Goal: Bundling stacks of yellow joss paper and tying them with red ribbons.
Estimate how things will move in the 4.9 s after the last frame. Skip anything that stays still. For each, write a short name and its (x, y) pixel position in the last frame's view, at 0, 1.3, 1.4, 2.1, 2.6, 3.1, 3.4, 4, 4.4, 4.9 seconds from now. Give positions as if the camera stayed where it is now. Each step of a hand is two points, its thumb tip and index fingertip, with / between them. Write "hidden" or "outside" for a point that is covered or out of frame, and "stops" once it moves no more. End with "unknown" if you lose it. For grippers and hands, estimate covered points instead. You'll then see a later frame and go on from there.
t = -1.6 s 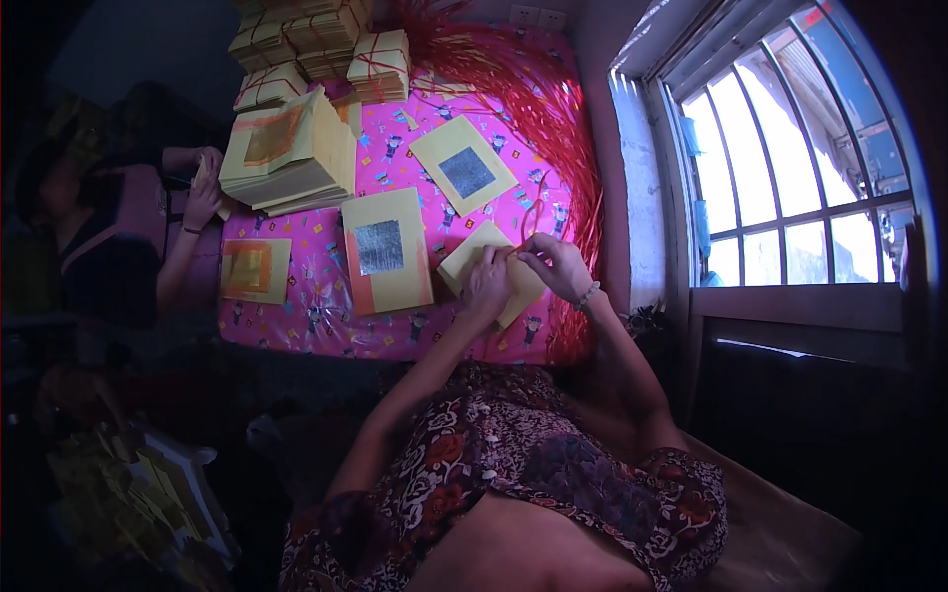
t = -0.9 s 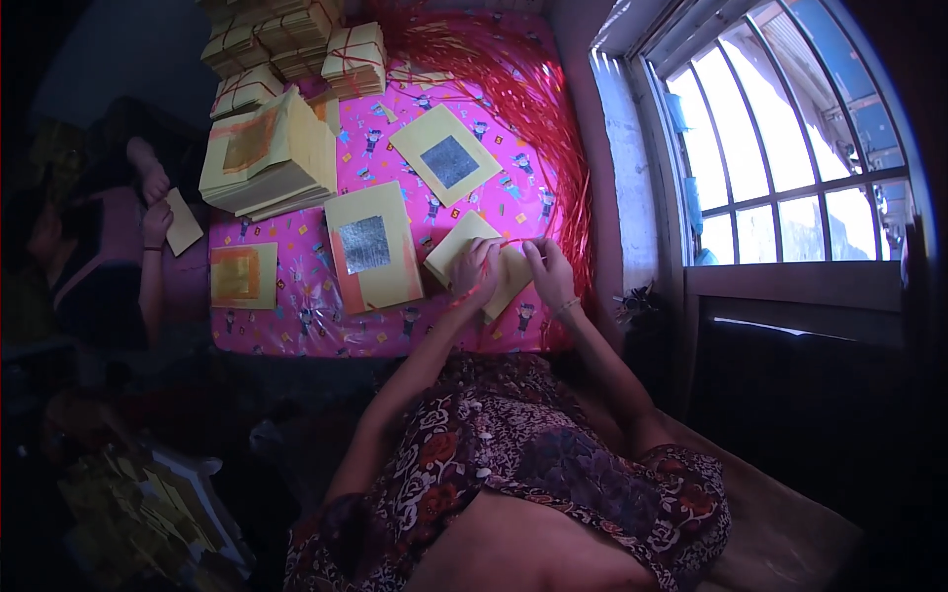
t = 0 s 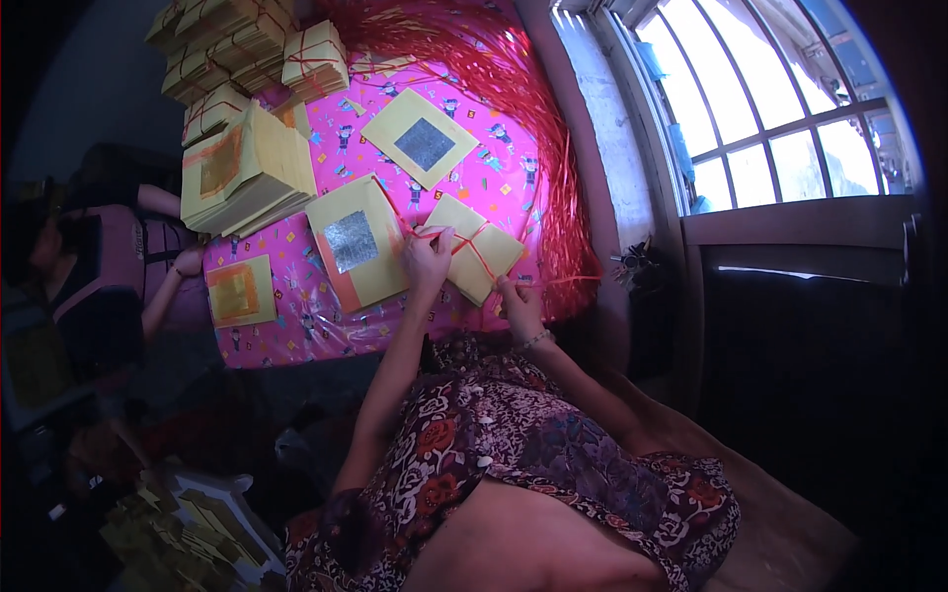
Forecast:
bundle of folded yellow joss paper: (470, 249) (461, 251) (455, 250) (457, 258) (478, 228) (471, 215) (475, 216) stops
red tying ribbon: (468, 241) (459, 246) (453, 246) (453, 256) (478, 219) (468, 213) (472, 210) (436, 206) (444, 202) (452, 213)
left hand: (449, 228)/(441, 229) (417, 209)/(417, 224) (414, 209)/(410, 224) (431, 206)/(435, 215) (417, 167)/(430, 176) (419, 192)/(431, 202) (426, 193)/(438, 197) (447, 205)/(453, 209) (445, 200)/(454, 198) (444, 213)/(443, 206)
right hand: (503, 276)/(491, 290) (504, 273)/(503, 284) (503, 269)/(497, 280) (509, 267)/(501, 276) (544, 219)/(534, 217) (537, 208)/(533, 201) (478, 205)/(480, 201) (432, 206)/(438, 195) (449, 213)/(460, 206) (457, 209)/(452, 207)

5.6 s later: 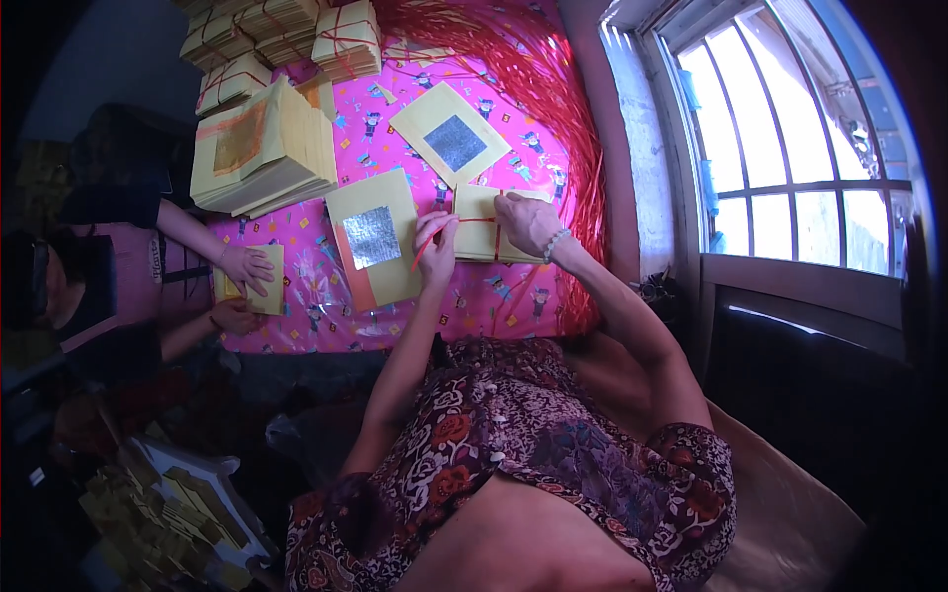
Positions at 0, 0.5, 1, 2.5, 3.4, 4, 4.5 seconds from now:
bundle of folded yellow joss paper: (499, 225) (503, 225) (502, 226) (502, 223) (501, 227) (500, 224) (507, 205)
red tying ribbon: (486, 221) (491, 220) (495, 223) (490, 227) (489, 230) (490, 220) (506, 212)
left hand: (452, 220)/(452, 215) (453, 211)/(458, 206) (464, 205)/(473, 204) (475, 223)/(480, 219) (475, 221)/(476, 212) (455, 220)/(453, 217) (473, 220)/(460, 194)
right hand: (502, 218)/(506, 212) (509, 224)/(512, 217) (514, 227)/(513, 219) (493, 218)/(496, 213) (484, 218)/(489, 206) (508, 215)/(514, 204) (554, 212)/(547, 205)

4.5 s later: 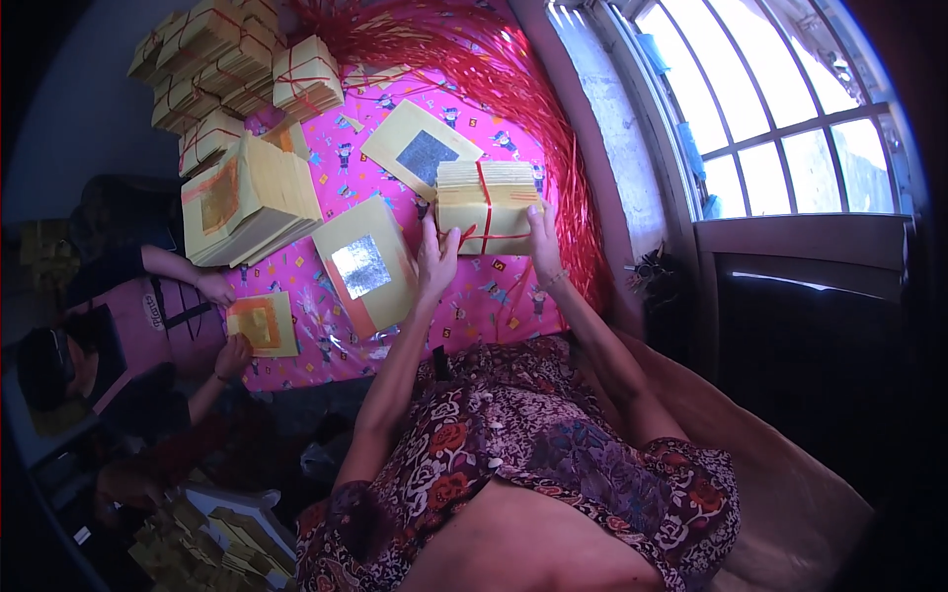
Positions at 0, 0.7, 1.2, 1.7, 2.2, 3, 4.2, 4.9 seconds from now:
bundle of folded yellow joss paper: (487, 209) (482, 215) (487, 229) (490, 229) (488, 230) stops
left hand: (457, 230)/(439, 206) (450, 238)/(434, 222) (445, 250)/(438, 233) (443, 246)/(437, 226) (440, 223)/(441, 209) (419, 217)/(438, 212) (463, 273)/(459, 266) (465, 271)/(460, 272)
right hand: (535, 208)/(529, 201) (513, 234)/(527, 216) (526, 228)/(542, 215) (523, 200)/(528, 192) (524, 209)/(526, 201) (542, 203)/(528, 196) (513, 270)/(509, 262) (506, 266)/(512, 261)

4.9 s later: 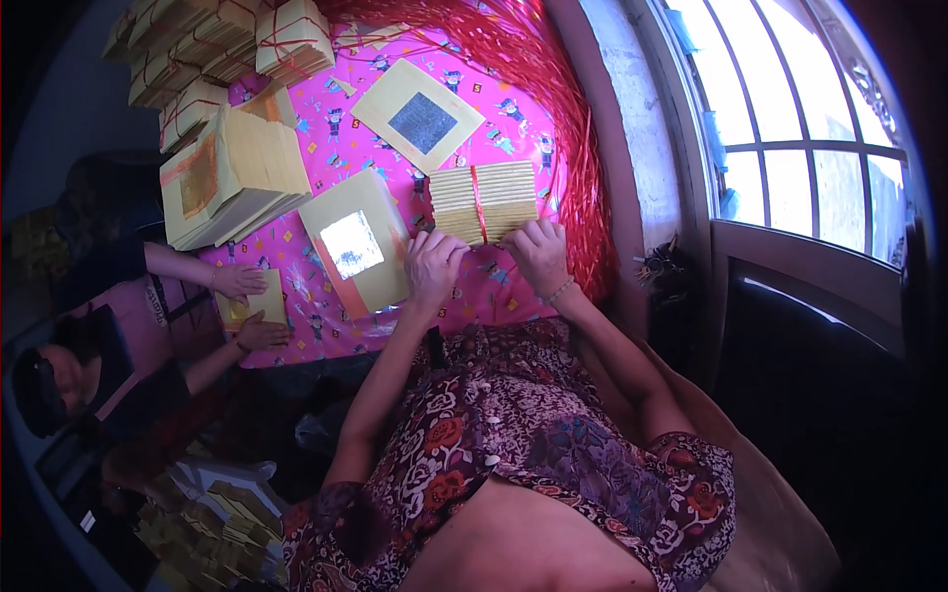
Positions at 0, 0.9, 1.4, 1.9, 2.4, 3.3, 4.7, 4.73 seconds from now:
bundle of folded yellow joss paper: (483, 203) (478, 200) (478, 197) (492, 197) (410, 92) (318, 86) stops
red tying ribbon: (478, 203) (473, 201) (480, 219) (486, 199) (404, 97) (309, 82) stops
flat yellow joss paper with silver square: (418, 117) (418, 117) (418, 117) (418, 117) (418, 117) (397, 95) (485, 172) (485, 172)
left hand: (464, 249)/(459, 250) (439, 182)/(427, 172) (439, 177)/(427, 167) (440, 181)/(435, 170) (341, 109)/(374, 108) (327, 101)/(279, 114) (378, 312)/(366, 297) (381, 312)/(369, 297)
right hand: (507, 245)/(513, 240) (531, 172)/(509, 176) (463, 170)/(467, 137) (536, 166)/(544, 153) (441, 86)/(447, 51) (405, 113)/(406, 79) (429, 296)/(415, 274) (430, 293)/(417, 273)

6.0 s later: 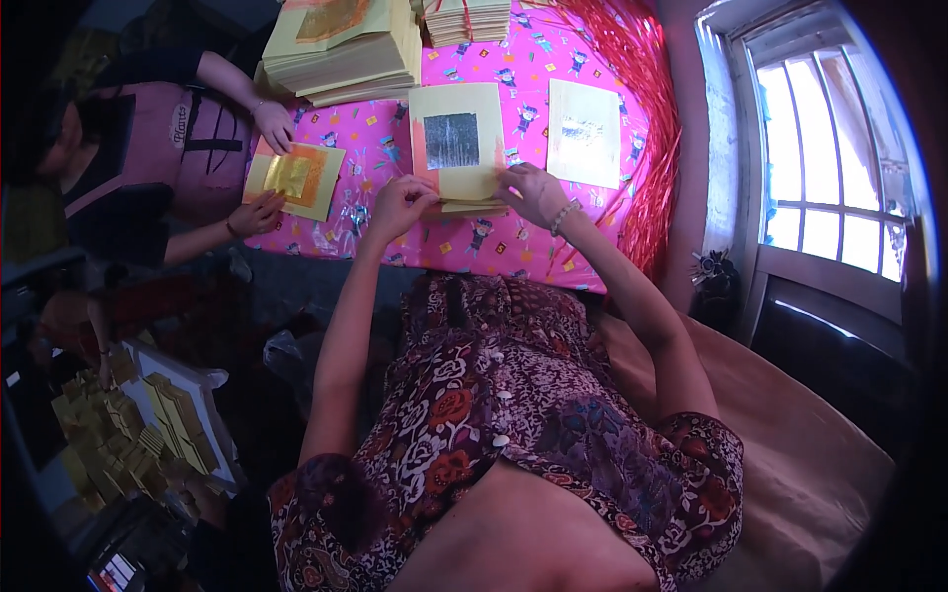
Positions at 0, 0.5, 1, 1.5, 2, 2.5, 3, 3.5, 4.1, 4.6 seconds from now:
foldable set of silver-foil joss sheets: (458, 145) (457, 142) (455, 116) (458, 117) (457, 118) (458, 113) (456, 113) (455, 113) (454, 111) (535, 138)
left hand: (433, 196)/(432, 194) (432, 197)/(428, 166) (428, 140)/(421, 138) (427, 136)/(414, 148) (429, 134)/(414, 144) (456, 136)/(436, 132) (460, 146)/(437, 142) (446, 140)/(434, 140) (416, 131)/(402, 133) (479, 154)/(467, 141)
right hand: (499, 196)/(507, 187) (505, 184)/(506, 174) (490, 134)/(503, 133) (490, 130)/(507, 139) (489, 128)/(506, 136) (489, 125)/(509, 126) (475, 150)/(487, 147) (475, 150)/(488, 145) (469, 147)/(476, 137) (571, 159)/(571, 152)

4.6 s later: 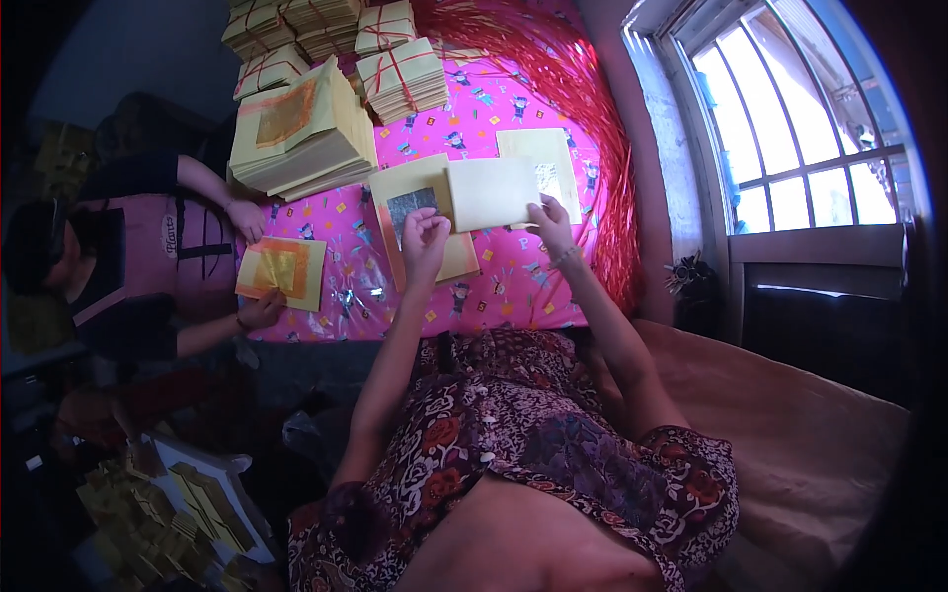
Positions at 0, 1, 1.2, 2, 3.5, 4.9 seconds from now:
foldable set of silver-foil joss sheets: (493, 194) (530, 227) stops
foldable set of silver-foil joss sheets: (419, 212) (415, 221) (415, 221) (414, 220) (405, 171) (407, 171)
left hand: (443, 221)/(431, 210) (418, 290)/(411, 265) (417, 291)/(409, 267) (405, 278)/(406, 271) (396, 208)/(387, 218) (428, 213)/(404, 212)
right hand: (531, 204)/(531, 196) (473, 275)/(467, 256) (470, 271)/(473, 260) (463, 253)/(476, 252) (450, 198)/(466, 197) (437, 216)/(446, 210)

